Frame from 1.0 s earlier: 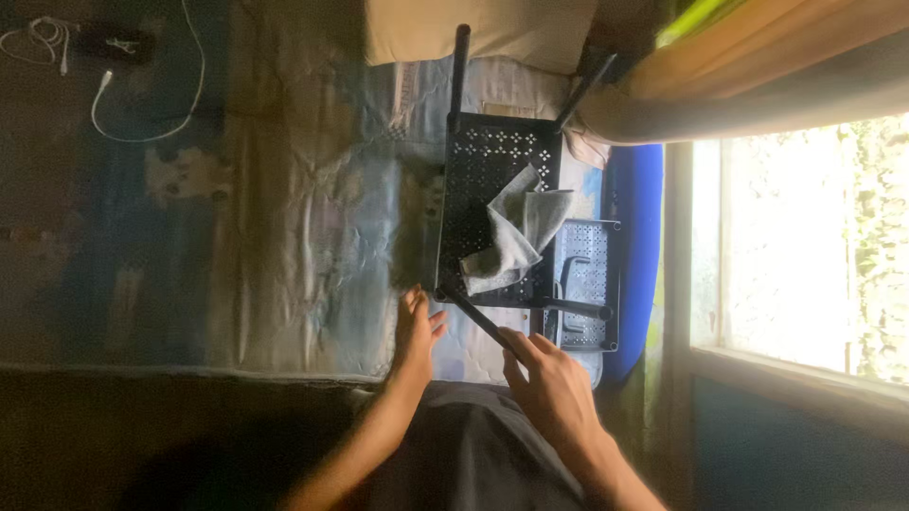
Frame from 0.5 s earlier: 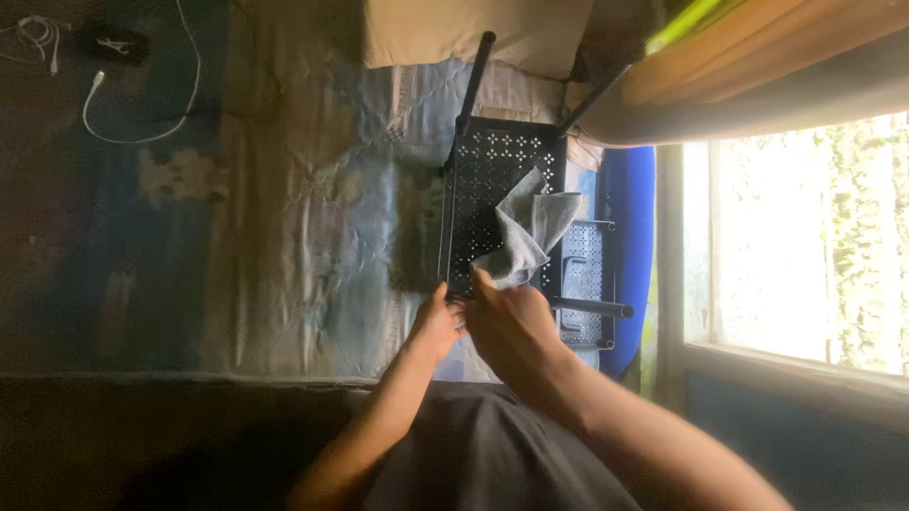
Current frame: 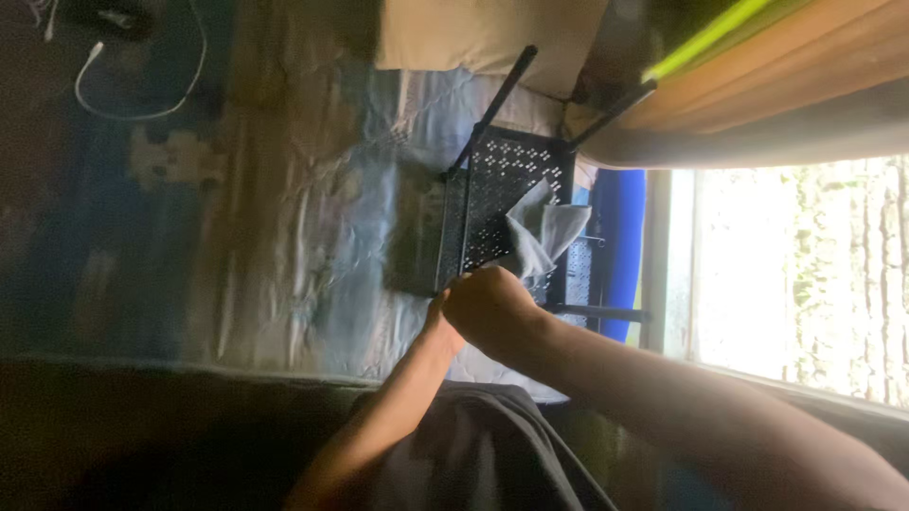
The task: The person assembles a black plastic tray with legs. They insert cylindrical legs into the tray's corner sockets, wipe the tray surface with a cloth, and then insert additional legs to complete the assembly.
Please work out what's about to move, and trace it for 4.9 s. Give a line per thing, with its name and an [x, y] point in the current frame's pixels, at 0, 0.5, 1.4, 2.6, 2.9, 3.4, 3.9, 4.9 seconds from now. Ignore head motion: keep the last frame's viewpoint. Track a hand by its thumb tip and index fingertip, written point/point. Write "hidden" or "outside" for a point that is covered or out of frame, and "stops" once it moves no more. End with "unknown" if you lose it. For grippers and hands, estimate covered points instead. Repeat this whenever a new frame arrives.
black perforated tray with legs: [508, 220] [515, 217] [533, 223] [530, 201] stops
light grey cloth: [541, 231] [541, 231] [541, 231] [541, 231] [541, 231] [541, 231] [561, 176] [660, 213]
black U-shaped handle: [577, 295] [577, 295] [577, 295] [545, 295] [578, 285] [627, 203] [579, 225] [614, 278]
left hand: [460, 284]/[476, 278] [463, 284]/[481, 285] [459, 270]/[488, 276] [481, 353]/[480, 362] [615, 391]/[603, 381] [668, 260]/[645, 234] [584, 252]/[589, 241] [599, 294]/[621, 326]
right hand: [482, 317]/[481, 313] [491, 317]/[495, 314] [485, 319]/[483, 296] [545, 294]/[554, 295] [583, 277]/[585, 279] [649, 224]/[653, 218] [570, 201]/[574, 199] [718, 238]/[704, 198]

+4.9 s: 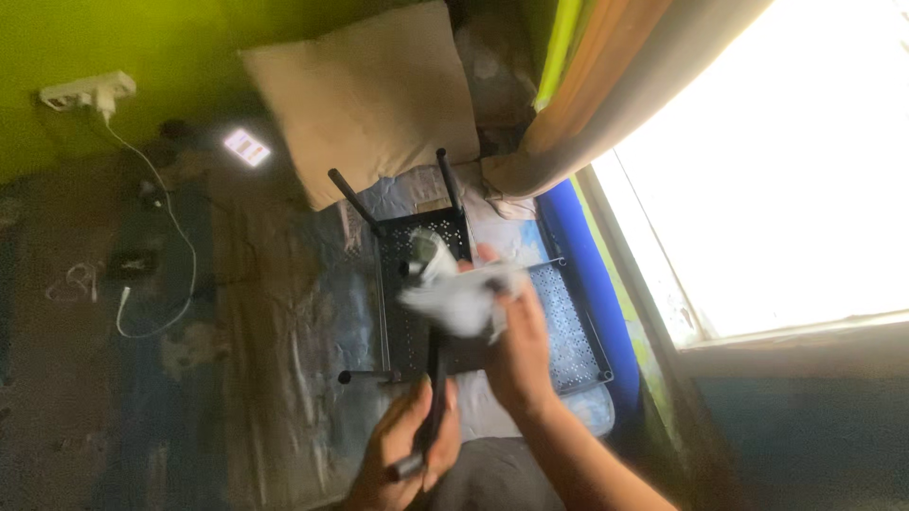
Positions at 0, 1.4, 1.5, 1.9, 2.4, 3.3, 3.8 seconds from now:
light grey cloth: [457, 291] [499, 283] [504, 280] [482, 311] [462, 308] [456, 361] [475, 330]
black U-shaped handle: [436, 362] [496, 341] [495, 338] [478, 312] [470, 284] [418, 289] [450, 316]
left hand: [420, 383]/[454, 403] [453, 373]/[489, 379] [467, 388]/[482, 379] [435, 375]/[457, 374] [439, 370]/[457, 390] [416, 281]/[399, 269] [451, 330]/[434, 301]
right hand: [502, 296]/[490, 263] [502, 280]/[501, 261] [509, 274]/[507, 261] [505, 307]/[480, 297] [457, 315]/[447, 317] [454, 353]/[441, 343] [472, 322]/[465, 317]

